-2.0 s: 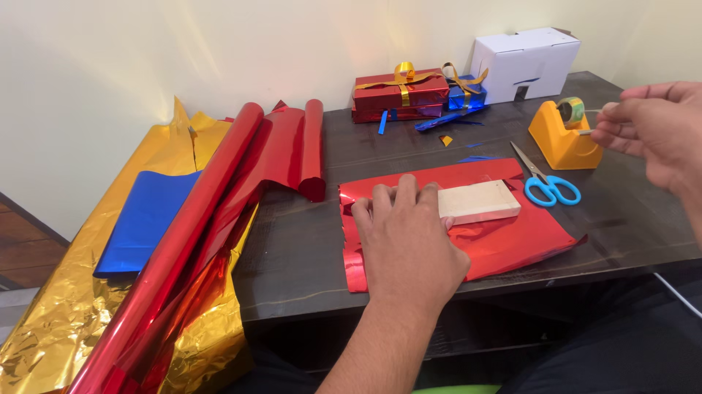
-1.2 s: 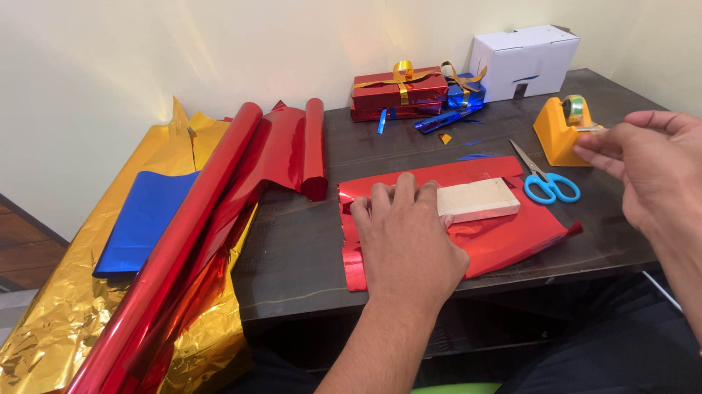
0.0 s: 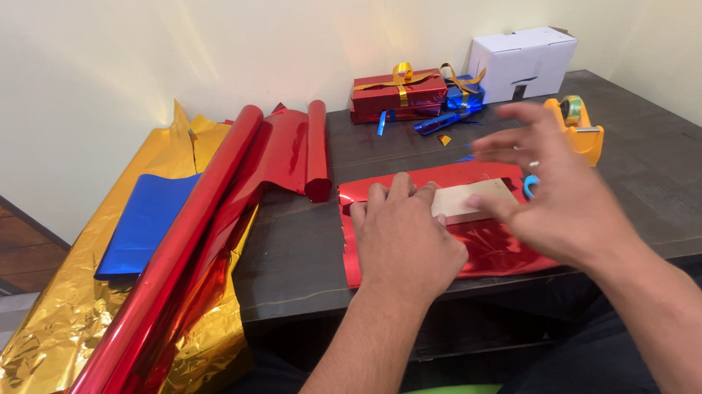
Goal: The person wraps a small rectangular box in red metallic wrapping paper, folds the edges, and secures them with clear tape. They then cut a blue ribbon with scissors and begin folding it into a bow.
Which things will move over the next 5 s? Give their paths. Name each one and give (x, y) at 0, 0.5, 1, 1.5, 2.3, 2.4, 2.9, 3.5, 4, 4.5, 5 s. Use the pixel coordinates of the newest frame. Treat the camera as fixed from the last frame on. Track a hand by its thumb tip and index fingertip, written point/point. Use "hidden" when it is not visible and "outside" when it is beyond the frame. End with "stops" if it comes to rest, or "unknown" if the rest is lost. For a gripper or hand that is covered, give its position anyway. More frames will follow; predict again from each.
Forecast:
small beige rectangular box: (455, 202) (455, 201) (438, 202) (433, 215) (431, 214) (433, 213) (438, 214) (440, 201) (440, 201) (432, 200) (435, 192)
red metallic wrapping sheet: (458, 230) (450, 227) (439, 229) (433, 229) (435, 229) (437, 228) (439, 230) (443, 219) (439, 226) (432, 209) (432, 203)
left hand: (434, 230)/(427, 189) (427, 226)/(401, 187) (402, 229)/(371, 192) (405, 232)/(365, 181) (404, 235)/(374, 192) (401, 233)/(376, 190) (396, 231)/(375, 197) (395, 229)/(374, 195) (402, 226)/(373, 189) (403, 211)/(369, 201) (391, 193)/(372, 215)
right hand: (474, 205)/(503, 120) (452, 225)/(472, 115) (441, 221)/(472, 116) (381, 190)/(401, 164) (388, 184)/(392, 183) (388, 182)/(390, 185) (405, 190)/(404, 199) (419, 217)/(401, 202) (448, 276)/(452, 231) (466, 246)/(466, 235) (458, 185)/(459, 170)

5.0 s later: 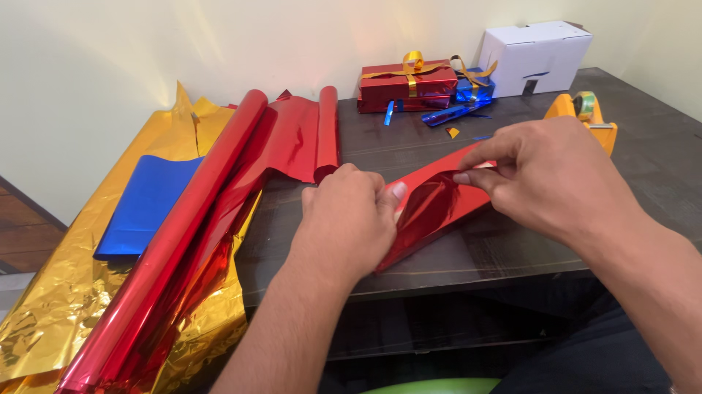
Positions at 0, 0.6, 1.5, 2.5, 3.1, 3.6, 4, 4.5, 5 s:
small beige rectangular box: (444, 188) (452, 178) (453, 168) (440, 176) (442, 178) (440, 184) (438, 186) hidden hidden
red metallic wrapping sheet: (441, 199) (452, 201) (461, 187) (445, 191) (451, 189) (451, 191) (452, 191) (454, 184) (447, 173)
left hand: (400, 187)/(379, 209) (479, 257)/(466, 239) (394, 141)/(446, 119) (397, 133)/(405, 143) (386, 147)/(389, 145) (356, 154)/(393, 128) (378, 167)/(382, 161) (350, 140)/(357, 139) (455, 201)/(435, 171)
right hand: (467, 182)/(468, 167) (433, 173)/(443, 165) (468, 151)/(473, 115) (455, 178)/(455, 134) (434, 204)/(455, 138) (435, 225)/(447, 144) (453, 220)/(454, 134) (449, 211)/(455, 140) (447, 198)/(455, 131)

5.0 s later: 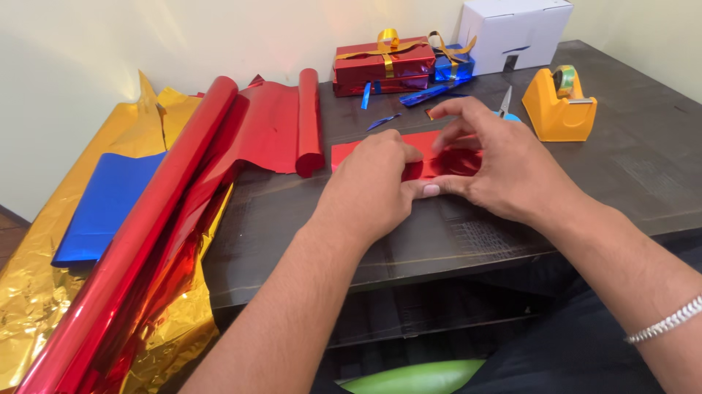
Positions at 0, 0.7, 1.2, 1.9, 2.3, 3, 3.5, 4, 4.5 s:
red metallic wrapping sheet: (428, 162) (440, 158) stops
piece of clear tape: hidden hidden hidden (586, 82) (581, 89) (584, 107) (590, 119) (436, 149) (432, 158)
left hand: (436, 191)/(416, 160) (432, 190)/(428, 159) (433, 190)/(427, 170) (431, 194)/(427, 168) (431, 193)/(427, 170) (434, 189)/(429, 169) (435, 188)/(429, 170) (432, 189)/(427, 171) (433, 189)/(423, 173)
right hand: (429, 189)/(435, 117) (522, 107)/(554, 84) (569, 94)/(588, 113) (600, 79)/(605, 92) (599, 90)/(605, 96) (597, 110)/(603, 103) (593, 111)/(596, 109) (440, 152)/(467, 125) (438, 154)/(445, 159)

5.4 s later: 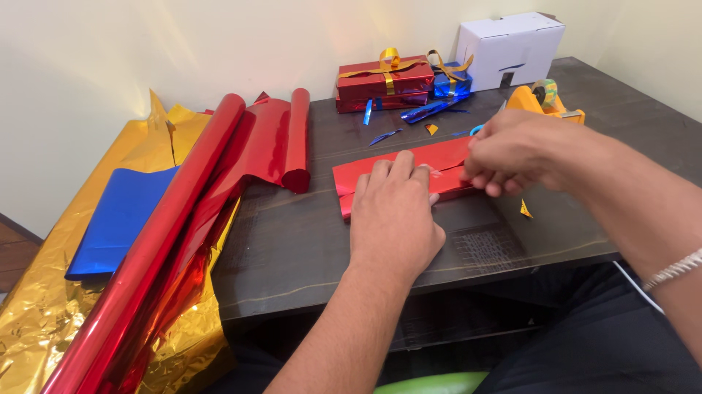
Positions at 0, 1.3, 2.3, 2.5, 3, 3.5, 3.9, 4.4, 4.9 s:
piece of clear tape: hidden hidden (568, 89) (565, 89) (566, 100) (574, 120) (562, 132) (488, 154) (485, 158)
left hand: (429, 205)/(424, 181) (497, 193)/(480, 162) (496, 198)/(487, 143) (497, 198)/(484, 140) (495, 197)/(482, 139) (496, 198)/(480, 139) (499, 199)/(484, 133) (499, 202)/(463, 123) (499, 202)/(461, 125)
right hand: (469, 169)/(472, 170) (551, 105)/(570, 111) (576, 85)/(593, 93) (579, 89)/(588, 94) (588, 103)/(601, 93) (585, 123)/(611, 108) (568, 130)/(598, 111) (500, 157)/(522, 122) (493, 162)/(496, 162)

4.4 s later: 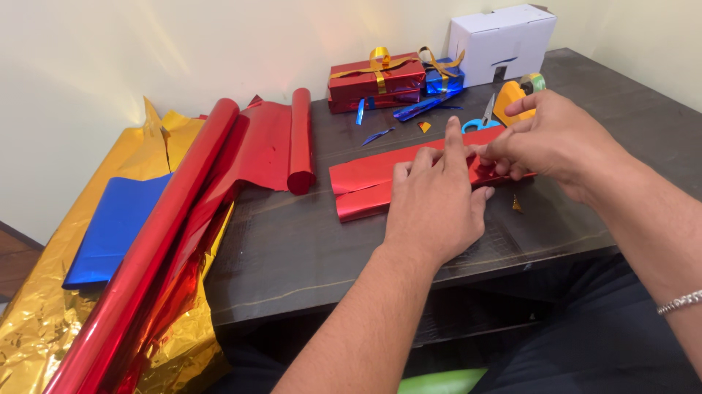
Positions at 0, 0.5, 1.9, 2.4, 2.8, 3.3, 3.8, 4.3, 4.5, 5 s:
left hand: (488, 197)/(449, 120) (488, 197)/(447, 122) (483, 193)/(466, 154) (481, 193)/(464, 152) (482, 193)/(464, 153) (483, 195)/(465, 138) (391, 207)/(380, 163) (406, 207)/(383, 181) stops
right hand: (489, 152)/(510, 116) (482, 158)/(486, 157) (485, 153)/(490, 153) (491, 156)/(496, 166) (505, 171)/(488, 165) (543, 107)/(580, 107) (543, 91)/(562, 107) (553, 97)/(572, 99) (552, 98)/(567, 100) (571, 80)/(581, 85)

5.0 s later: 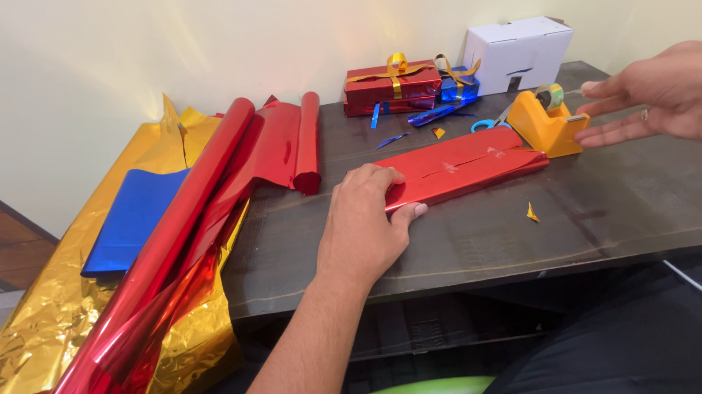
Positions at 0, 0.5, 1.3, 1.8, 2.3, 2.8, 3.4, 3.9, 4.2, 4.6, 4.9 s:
red metallic wrapping sheet: (452, 171) (456, 170) (456, 170) (455, 171) (452, 171) (443, 170) (433, 170) stops
piece of clear tape: (574, 92) (579, 95) (584, 120) (585, 131) (583, 130) (422, 154) (396, 173) (392, 180) (389, 185) stops
left hand: (421, 206)/(398, 183) (424, 208)/(401, 184) (424, 208)/(403, 184) (425, 207)/(403, 182) (416, 207)/(398, 183) (423, 211)/(385, 194) (420, 212)/(373, 165) (421, 211)/(376, 181) (420, 212)/(379, 184) (419, 211)/(384, 199) (420, 209)/(385, 197)
right hand: (592, 89)/(602, 96) (599, 97)/(601, 99) (600, 118)/(606, 110) (596, 137)/(620, 127) (590, 138)/(629, 117) (427, 155)/(443, 129) (406, 176)/(418, 154) (400, 182)/(413, 174) (400, 186)/(414, 185) stops

